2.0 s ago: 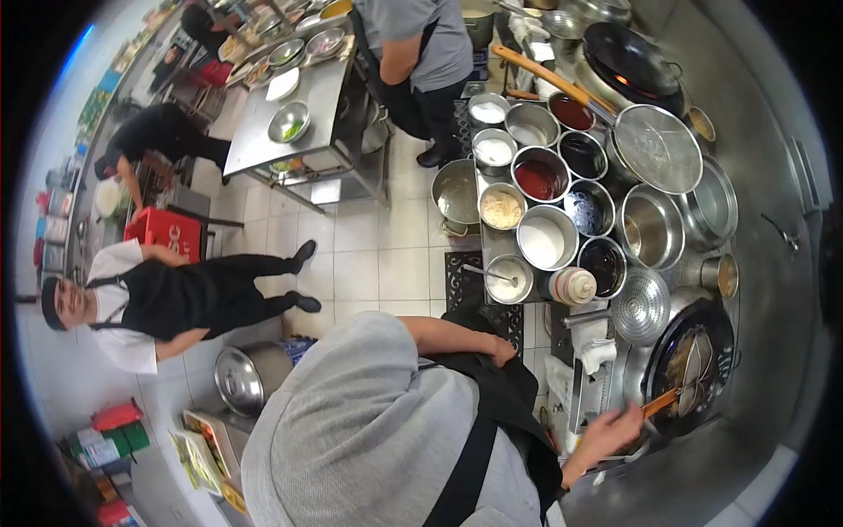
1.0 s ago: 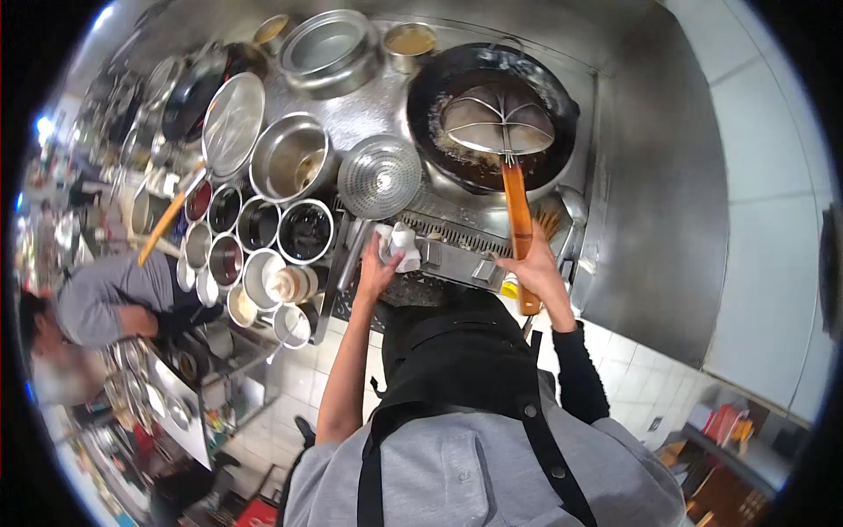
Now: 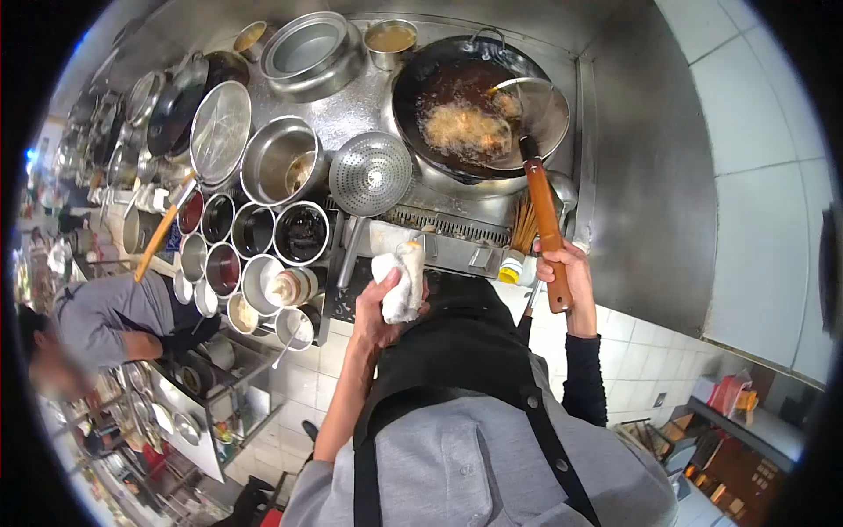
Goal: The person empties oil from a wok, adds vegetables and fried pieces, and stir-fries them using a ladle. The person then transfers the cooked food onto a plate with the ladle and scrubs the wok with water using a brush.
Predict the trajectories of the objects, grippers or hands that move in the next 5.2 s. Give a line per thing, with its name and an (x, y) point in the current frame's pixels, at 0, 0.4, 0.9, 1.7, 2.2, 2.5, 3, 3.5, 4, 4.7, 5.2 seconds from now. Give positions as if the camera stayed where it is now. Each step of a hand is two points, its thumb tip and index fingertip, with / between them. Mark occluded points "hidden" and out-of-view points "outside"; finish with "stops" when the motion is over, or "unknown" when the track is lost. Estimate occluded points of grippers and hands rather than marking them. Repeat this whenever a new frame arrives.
mesh strainer with brown wooden handle: (529, 152) (487, 147) (478, 142) (387, 164) (340, 134) (290, 161) (284, 178) stops
white cloth: (400, 279) (371, 291) (368, 311) (397, 310) (351, 332) (334, 336) (340, 335) (355, 278) (204, 183) (411, 201) (464, 182)
long steel ladle: (558, 217) (558, 217) (558, 217) (558, 217) (558, 217) (558, 217) (558, 217) (558, 217) (556, 229) (598, 207) (633, 117)
golden fried pieces: (466, 129) (437, 126) (428, 119) (365, 169) (366, 179) stops
left hand: (388, 270)/(413, 265) (363, 286)/(371, 277) (362, 314)/(368, 299) (384, 314)/(400, 296) (328, 336)/(353, 318) (307, 340)/(325, 318) (311, 340)/(334, 320) (346, 272)/(355, 265) (210, 183)/(173, 167) (414, 179)/(421, 189) (467, 165)/(471, 168)
right hand: (549, 253)/(543, 243) (524, 249)/(515, 227) (522, 252)/(510, 228) (464, 298)/(453, 276) (392, 264)/(384, 239) (351, 271)/(340, 255) (337, 282)/(332, 270) (512, 273)/(517, 255) (517, 312)/(526, 310) (550, 300)/(549, 313) (592, 198)/(594, 200)

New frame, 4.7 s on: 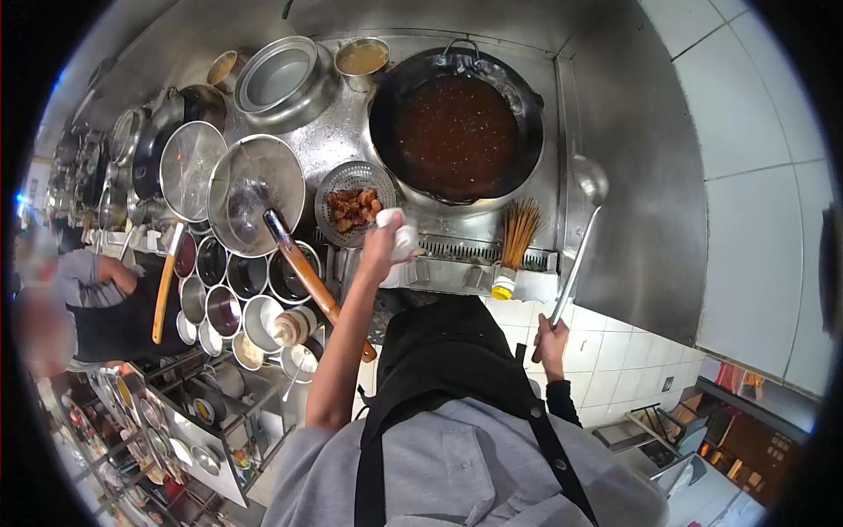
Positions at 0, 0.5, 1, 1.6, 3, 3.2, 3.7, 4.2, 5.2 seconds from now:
white cloth: (398, 233) (450, 206) (442, 222) (424, 281) (281, 334) (281, 332) (279, 327) (277, 323) (257, 325)
black wok: (456, 125) (457, 124) (454, 134) (433, 190) (308, 231) (305, 230) (295, 223) (292, 222) (274, 208)
long steel ladle: (582, 237) (601, 148) (519, 76) (486, 101) (323, 105) (316, 102) (297, 105) (305, 87) (275, 39)
left hand: (397, 214)/(405, 222) (450, 190)/(454, 193) (442, 206)/(447, 210) (424, 263)/(427, 266) (277, 316)/(280, 320) (275, 312)/(281, 317) (277, 309)/(282, 320) (275, 305)/(281, 308) (250, 302)/(266, 314)
right hand: (543, 315)/(544, 327) (578, 218)/(580, 218) (560, 124)/(566, 129) (566, 158)/(568, 147) (349, 212)/(341, 194) (334, 208)/(329, 189) (327, 179)/(318, 172) (305, 150)/(302, 140) (210, 60)/(229, 37)

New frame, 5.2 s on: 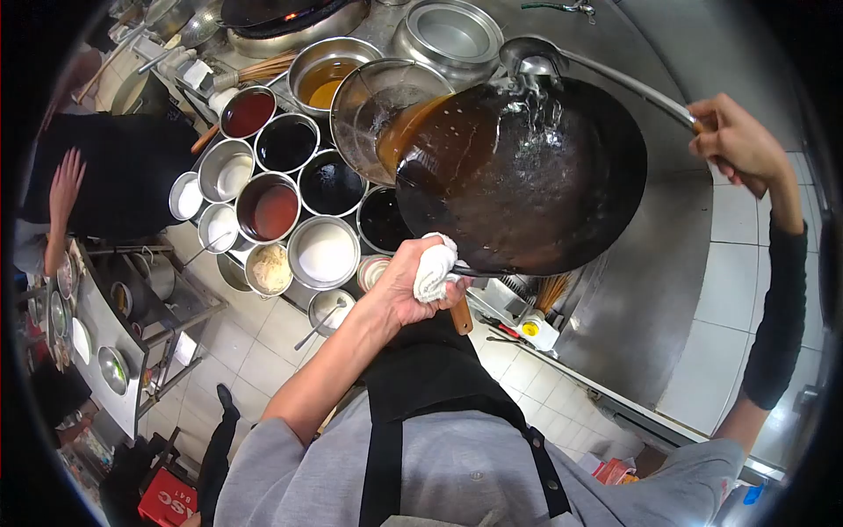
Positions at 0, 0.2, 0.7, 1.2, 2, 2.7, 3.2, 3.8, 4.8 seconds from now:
mesh strainer with brown wooden handle: (385, 119) (385, 119) (385, 119) (385, 119) (385, 119) (385, 119) (385, 119) (395, 148) (456, 130)
white cloth: (435, 267) (431, 261) (440, 275) (436, 275) (451, 255) (544, 261) (545, 269) (524, 401) (336, 419)
black wok: (522, 175) (526, 156) (533, 125) (526, 116) (506, 120) (553, 199) (560, 185) stops
long steel ladle: (613, 76) (606, 37) hidden hidden outside (652, 271) (567, 317) stops
left hand: (448, 240)/(462, 262) (444, 232)/(470, 259) (453, 247)/(485, 263) (448, 248)/(480, 258) (464, 233)/(476, 242) (553, 250)/(551, 256) (560, 262)/(551, 270) (541, 398)/(531, 389) (339, 417)/(346, 393)
right hand: (703, 147)/(691, 123) (713, 97)/(697, 69) outside unknown

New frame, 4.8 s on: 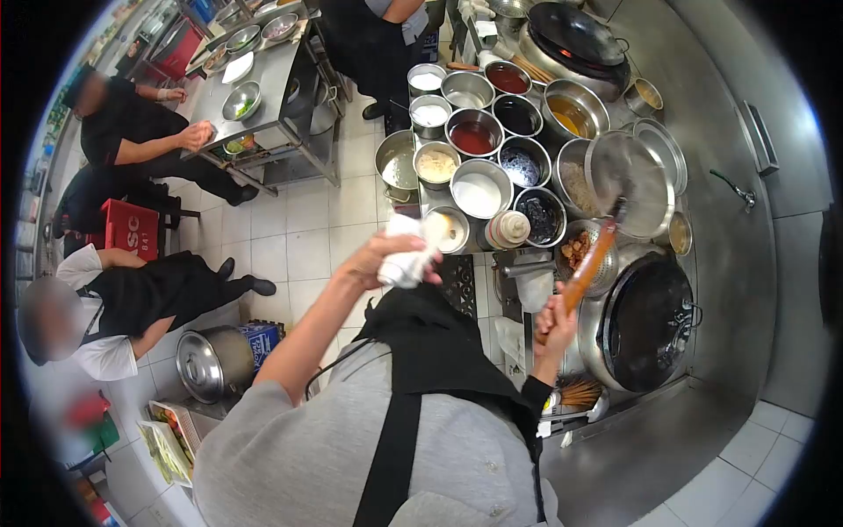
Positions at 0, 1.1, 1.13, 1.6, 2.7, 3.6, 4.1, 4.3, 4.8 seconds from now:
mesh strainer with brown wooden handle: (622, 204) (586, 193) stops
white cloth: (407, 250) (246, 126) (243, 126) (287, 106) (698, 331) (645, 223) (337, 124) (272, 138) (258, 151)
perforated steel skimmer: (584, 257) (584, 257) (584, 257) (584, 257) (584, 257) (584, 257) (584, 257) (582, 261) (587, 281)
small steel bowl: (241, 101) (244, 102) (243, 104) (328, 70) (705, 342) (682, 264) (380, 89) (290, 103) (241, 106)
golden fried pieces: (578, 250) (578, 250) (578, 250) (578, 250) (578, 250) (578, 250) (578, 250) (578, 260) (579, 284)
chopped green vegetables: (242, 107) (246, 109) (245, 108) (319, 83) (658, 339) (637, 319) stops
left hand: (417, 245)/(433, 245) (254, 101)/(257, 106) (256, 98)/(259, 102) (298, 84)/(301, 81) (687, 324)/(705, 328) (653, 235)/(659, 224) (349, 114)/(349, 109) (275, 128)/(277, 126) (259, 134)/(266, 137)
right hand: (561, 298)/(562, 285) (486, 369)/(480, 371) (482, 373)/(476, 376) (472, 390)/(464, 394) (487, 393)/(482, 391) (488, 324)/(481, 321) (530, 273)/(524, 264) (535, 274)/(528, 269) (527, 316)/(527, 324)

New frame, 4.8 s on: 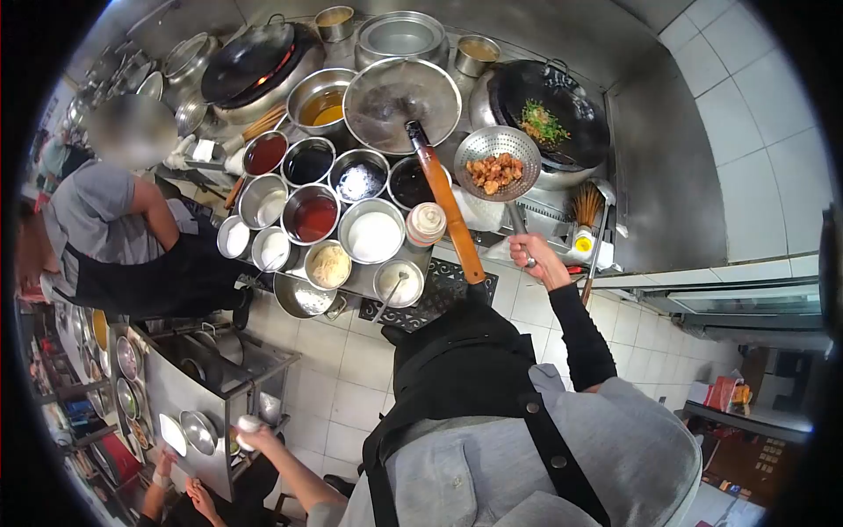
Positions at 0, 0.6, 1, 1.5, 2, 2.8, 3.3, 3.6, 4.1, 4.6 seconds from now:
white cloth: (249, 430) (422, 366) (447, 342) (476, 322) (519, 279) (530, 271) (532, 277) (533, 280) (494, 301) (502, 314)
long steel ladle: (599, 237) (599, 237) (599, 237) (599, 237) (608, 235) (591, 158) (595, 161) (587, 155) (601, 144) (617, 168)
perforated steel skimmer: (498, 166) (568, 106) (587, 104) (482, 155) (474, 154) stops
golden fried pieces: (494, 171) (556, 111) (548, 119) (548, 119) (548, 119) (545, 133) (546, 130) (546, 127) (548, 122) (542, 126)
left hand: (233, 423)/(237, 417) (432, 358)/(425, 356) (461, 341)/(445, 343) (488, 326)/(471, 320) (523, 270)/(519, 276) (526, 261)/(531, 259) (527, 265)/(530, 263) (532, 268)/(534, 269) (505, 293)/(500, 296) (512, 307)/(507, 309)
right hand: (511, 239)/(518, 242) (599, 167)/(600, 173) (602, 185)/(603, 182) (511, 216)/(504, 220) (596, 272)/(599, 280) (604, 187)/(602, 167) (615, 193)/(610, 170) (612, 188)/(607, 167) (614, 176)/(616, 154) (638, 222)/(636, 195)

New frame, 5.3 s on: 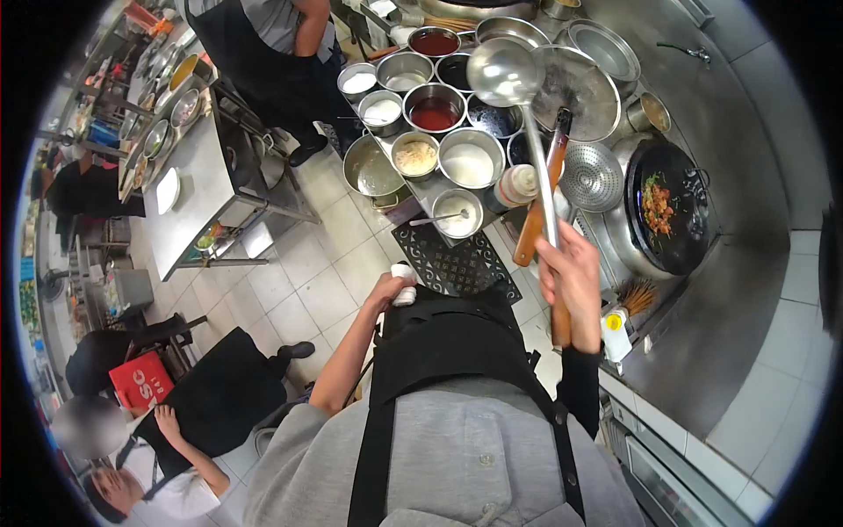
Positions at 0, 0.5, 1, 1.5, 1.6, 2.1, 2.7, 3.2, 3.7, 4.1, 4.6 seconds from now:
white cloth: (402, 283) (338, 299) (353, 276) (515, 254) (590, 267) (654, 243) (623, 272) (626, 263) (652, 270) (645, 286) (648, 303)
black wok: (666, 207) (666, 207) (666, 207) (666, 207) (666, 207) (676, 213) (670, 234) (677, 232) (692, 219) stops
long steel ladle: (535, 152) (437, 150) (473, 132) (682, 209) (696, 234) (696, 275) (692, 277) (693, 263) (688, 261) (672, 264) (684, 236)
chopped green vegetables: (652, 204) (652, 204) (652, 204) (652, 204) (654, 207) (664, 222) hidden hidden (655, 199) (648, 220) (655, 232)
left hand: (412, 282)/(411, 280) (345, 294)/(347, 296) (361, 276)/(360, 277) (529, 262)/(518, 226) (604, 271)/(588, 245) (660, 229)/(660, 241) (640, 254)/(640, 261) (640, 252)/(640, 255) (667, 257)/(659, 273) (657, 288)/(652, 284) (665, 296)/(651, 305)
right hand: (542, 242)/(542, 217) (442, 207)/(442, 192) (470, 207)/(468, 193) (673, 271)/(669, 253) (682, 283)/(683, 269) (669, 332)/(684, 312) (665, 322)/(680, 304) (665, 313)/(681, 298) (671, 291)/(676, 280) (662, 312)/(670, 292) (669, 267)/(671, 259)

